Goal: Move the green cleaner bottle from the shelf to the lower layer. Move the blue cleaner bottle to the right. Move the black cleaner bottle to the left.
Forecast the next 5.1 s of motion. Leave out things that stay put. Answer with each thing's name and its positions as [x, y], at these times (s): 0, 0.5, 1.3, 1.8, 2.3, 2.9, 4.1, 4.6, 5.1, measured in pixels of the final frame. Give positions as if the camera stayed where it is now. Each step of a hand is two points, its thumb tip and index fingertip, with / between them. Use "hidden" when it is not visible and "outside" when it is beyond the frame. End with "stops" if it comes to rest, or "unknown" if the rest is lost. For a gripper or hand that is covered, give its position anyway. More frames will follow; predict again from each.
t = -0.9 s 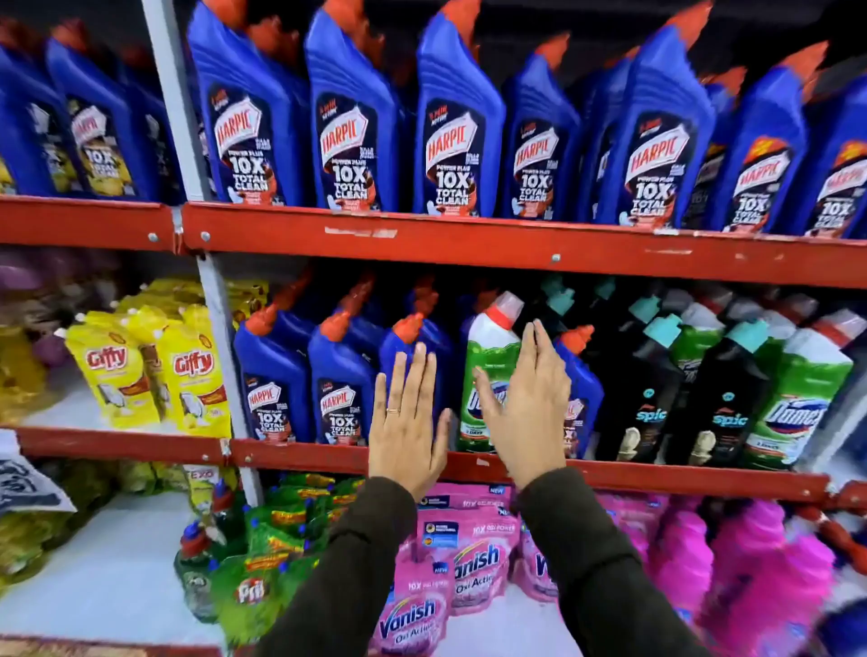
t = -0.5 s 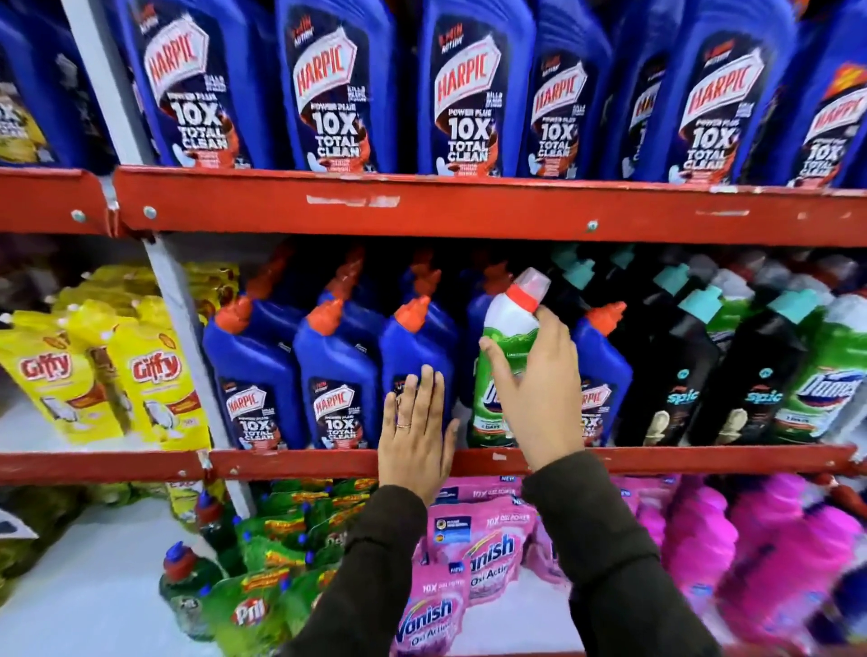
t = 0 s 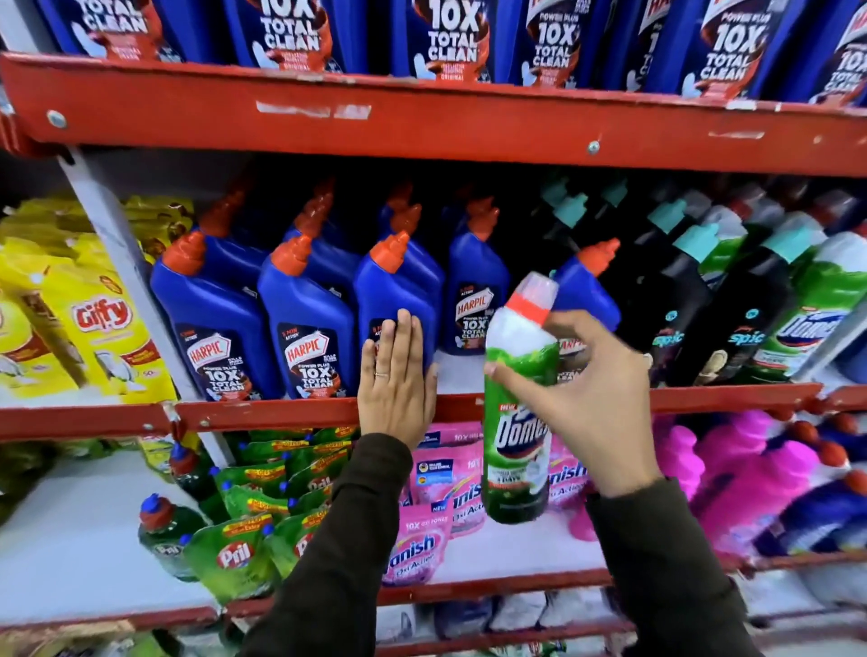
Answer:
green Domex cleaner bottle: [519, 406] [504, 525] stops
blue Harpic cleaner bottle: [583, 306] [583, 306] [583, 306] [533, 318] [489, 323] stops
black Spic cleaner bottle: [742, 312] [742, 312] [742, 312] [742, 312] [742, 312] [742, 304] [580, 321] stops
right hand: [492, 366]/[535, 326] [486, 519]/[520, 486] [560, 351]/[617, 317] [509, 291]/[547, 279] [450, 310]/[508, 268] [730, 272]/[793, 264] [558, 278]/[611, 260] [565, 333]/[609, 306] [479, 526]/[526, 498]

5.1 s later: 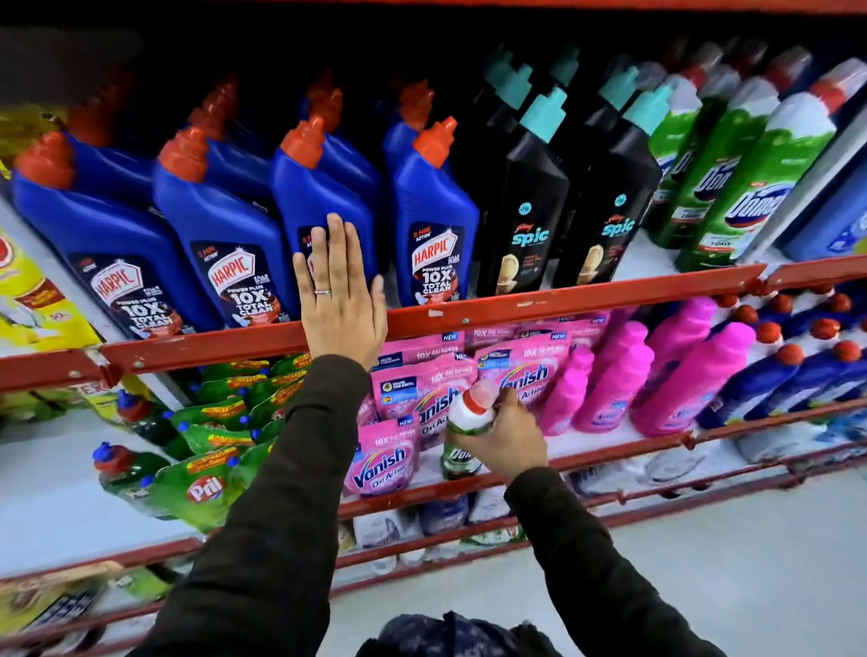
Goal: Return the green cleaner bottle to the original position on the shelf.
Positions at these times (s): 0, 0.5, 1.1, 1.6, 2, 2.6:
green Domex cleaner bottle: [466, 432] [547, 328] [723, 175] [701, 183] [689, 186] [690, 188]
right hand: [443, 433]/[488, 403] [534, 308]/[581, 282] [705, 151]/[810, 124] [685, 162]/[758, 134] [679, 162]/[755, 121] [682, 169]/[758, 121]

